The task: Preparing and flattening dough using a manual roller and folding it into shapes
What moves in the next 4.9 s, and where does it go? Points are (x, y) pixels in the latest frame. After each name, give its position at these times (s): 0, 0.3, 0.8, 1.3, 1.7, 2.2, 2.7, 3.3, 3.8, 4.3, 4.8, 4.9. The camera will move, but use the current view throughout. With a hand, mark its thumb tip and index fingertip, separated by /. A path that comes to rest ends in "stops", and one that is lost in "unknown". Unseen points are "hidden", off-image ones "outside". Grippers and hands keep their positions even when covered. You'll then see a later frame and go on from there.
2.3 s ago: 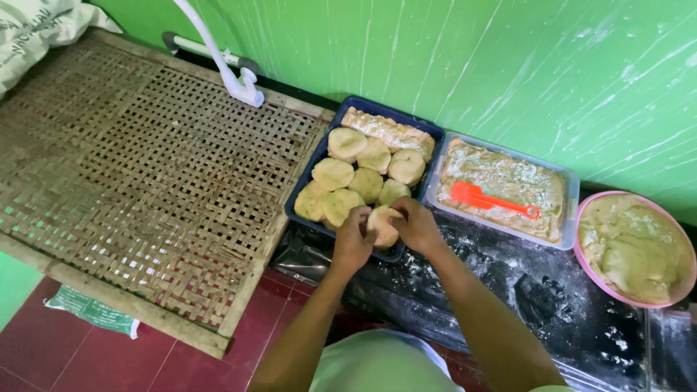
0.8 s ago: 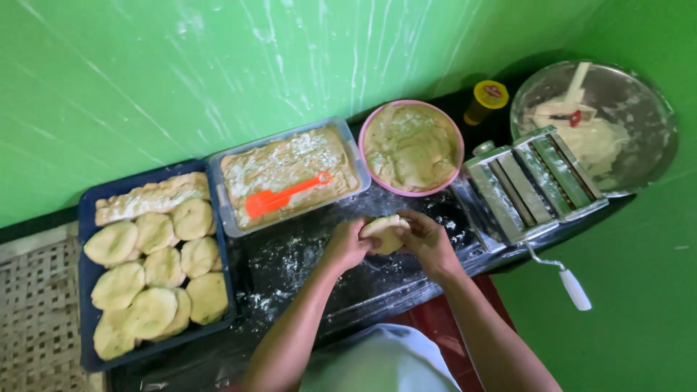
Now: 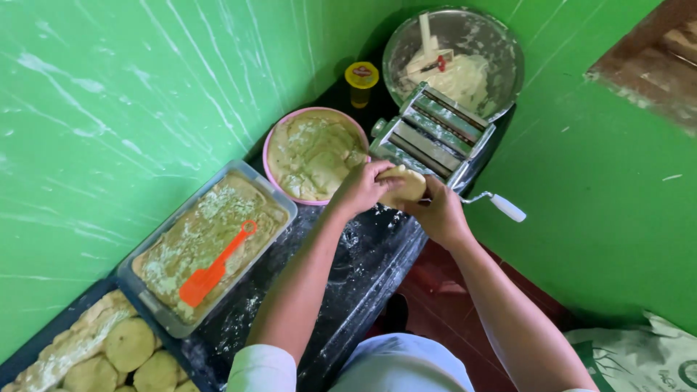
pale dough piece: (402, 185) (422, 152) (411, 153) (412, 153) (412, 153) (415, 153) (415, 155) (417, 158) (415, 156) (416, 164) (413, 161) (409, 160)
dough roller crank with white grip: (506, 207) (506, 207) (506, 207) (462, 232) (463, 276) (503, 192) (456, 277) (499, 203) (456, 276) (525, 190) (454, 254) (452, 268)
left hand: (403, 181)/(397, 182) (424, 162)/(425, 143) (408, 153)/(411, 145) (408, 155)/(413, 144) (404, 155)/(409, 141) (411, 148)/(413, 138) (410, 149)/(410, 139) (409, 152)/(407, 147) (399, 144)/(404, 145) (406, 157)/(408, 151) (402, 141)/(409, 138) (378, 133)/(388, 125)
right hand: (398, 207)/(414, 184) (419, 171)/(432, 160) (485, 200)/(490, 180) (457, 238)/(467, 235) (458, 276)/(460, 261) (499, 191)/(507, 198) (445, 283)/(454, 283) (494, 207)/(499, 211) (452, 278)/(453, 265) (515, 193)/(523, 197) (449, 262)/(451, 266) (441, 277)/(447, 278)

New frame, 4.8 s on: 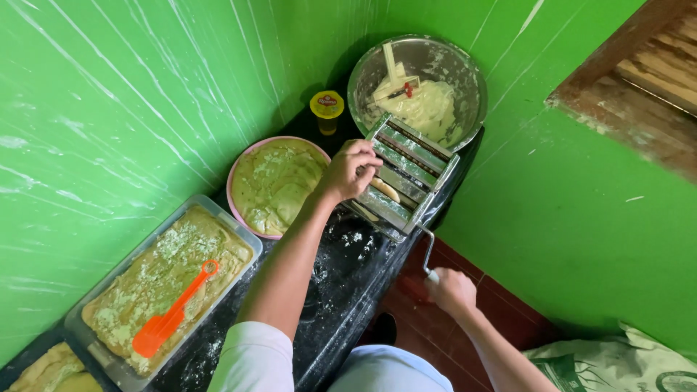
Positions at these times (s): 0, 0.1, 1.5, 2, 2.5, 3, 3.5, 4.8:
pale dough piece: (386, 191) (382, 189) (366, 218) (360, 227) (337, 264) (313, 302) (298, 326) (292, 332)
dough roller crank with white grip: (433, 278) (431, 294) (464, 281) (468, 230) (437, 286) (457, 282) stops
left hand: (375, 170)/(381, 166) (350, 163)/(359, 155) (358, 203)/(363, 199) (353, 223)/(348, 223) (317, 286)/(316, 278) (284, 332)/(283, 320) (273, 367)/(263, 348) (335, 312)/(323, 293)
right hand: (429, 286)/(432, 289) (421, 303)/(427, 304) (463, 279)/(466, 280) (457, 236)/(464, 237) (423, 296)/(437, 296) (392, 187)/(385, 177) (388, 187)/(383, 177) (333, 280)/(333, 276)

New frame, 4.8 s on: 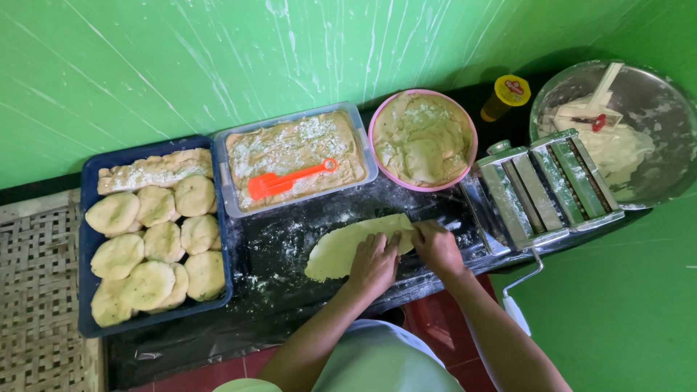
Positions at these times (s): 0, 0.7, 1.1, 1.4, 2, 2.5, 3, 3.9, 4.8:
pale dough piece: (354, 246) (354, 249) (357, 244) (343, 246) (327, 255) (327, 255) (314, 252) (320, 263) (524, 180)
left hand: (397, 257)/(398, 235) (398, 255)/(399, 251) (353, 240)/(358, 230) (318, 260)/(320, 251) (303, 284)/(309, 278) (297, 284)/(307, 274) (289, 270)/(296, 259) (308, 274)/(301, 255) (518, 183)/(522, 168)
right hand: (412, 231)/(413, 228) (412, 228)/(412, 223) (385, 236)/(383, 231) (323, 265)/(321, 260) (346, 259)/(343, 252) (340, 260)/(350, 255) (308, 281)/(312, 269) (327, 270)/(333, 250) (520, 295)/(538, 287)

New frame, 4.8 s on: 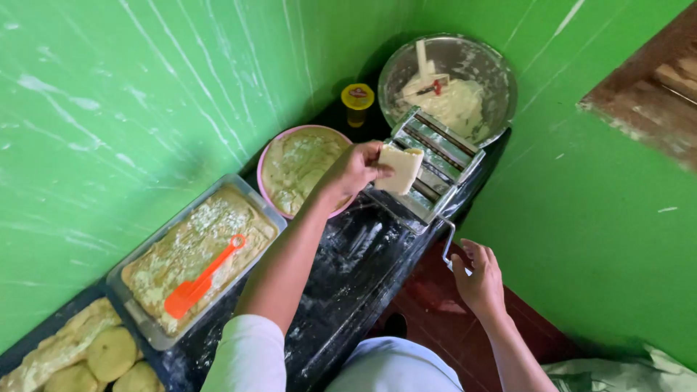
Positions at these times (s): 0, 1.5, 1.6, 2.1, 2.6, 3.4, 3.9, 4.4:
pale dough piece: (399, 170) (416, 174) (417, 174) (413, 178) (412, 178) (406, 177) (410, 181) (410, 184)
dough roller crank with white grip: (453, 265) (517, 237) (518, 216) (456, 262) (494, 271) (440, 295) (518, 222) (443, 276)
left hand: (396, 175)/(392, 161) (411, 179)/(417, 163) (413, 181)/(418, 165) (410, 183)/(412, 168) (412, 181)/(413, 167) (404, 178)/(413, 168) (411, 183)/(416, 176) (407, 187)/(411, 177)
right hand: (456, 259)/(466, 244) (511, 237)/(521, 234) (510, 220)/(521, 216) (451, 268)/(455, 271) (491, 263)/(499, 272) (438, 299)/(442, 302) (514, 217)/(525, 228) (439, 283)/(441, 287)

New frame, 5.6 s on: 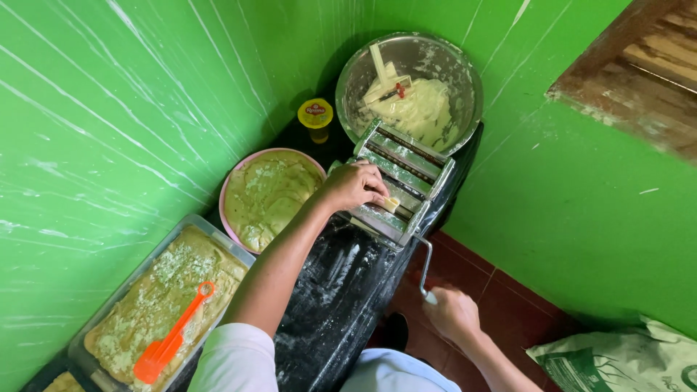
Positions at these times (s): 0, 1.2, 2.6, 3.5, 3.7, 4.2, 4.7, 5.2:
pale dough piece: (389, 204) hidden (305, 315) (290, 350) (291, 345) (283, 371) (267, 385) (261, 389)
dough roller crank with white grip: (430, 297) (434, 288) (478, 263) stops
left hand: (384, 200)/(383, 197) (366, 208)/(368, 199) (285, 338)/(282, 327) outside/(250, 378) outside/(256, 382) outside outside outside
right hand: (432, 304)/(434, 310) (430, 296)/(434, 296) (370, 303)/(367, 295) (335, 301)/(321, 277) (338, 288)/(323, 270) (316, 312)/(303, 304) outside (295, 344)/(306, 323)

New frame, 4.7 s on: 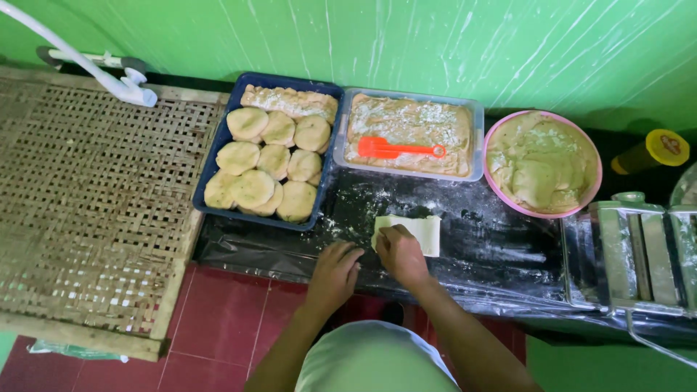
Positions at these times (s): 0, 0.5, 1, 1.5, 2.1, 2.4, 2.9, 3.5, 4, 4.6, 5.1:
pale dough piece: (409, 235) (397, 232) (379, 224) (376, 225) (378, 233) (379, 235) (329, 204) (326, 196) stops
round dough disc: (253, 188) (253, 188) (253, 188) (253, 188) (253, 188) (253, 188) (253, 188) (253, 196) (260, 197) (450, 251) (620, 239)
left hand: (358, 264)/(364, 249) (374, 269)/(378, 244) (350, 253)/(363, 239) (372, 259)/(376, 241) (371, 247)/(373, 223) (341, 254)/(345, 242) (245, 228)/(246, 218) (249, 206)/(224, 179) (255, 195)/(246, 181) (440, 256)/(450, 232) (611, 230)/(629, 233)
right hand: (380, 241)/(378, 234) (422, 243)/(436, 244) (370, 236)/(379, 233) (383, 244)/(386, 218) (390, 239)/(398, 218) (381, 246)/(395, 231) (334, 208)/(347, 197) (329, 232)/(328, 221) (323, 239)/(321, 230) (458, 270)/(470, 257) (672, 375)/outside

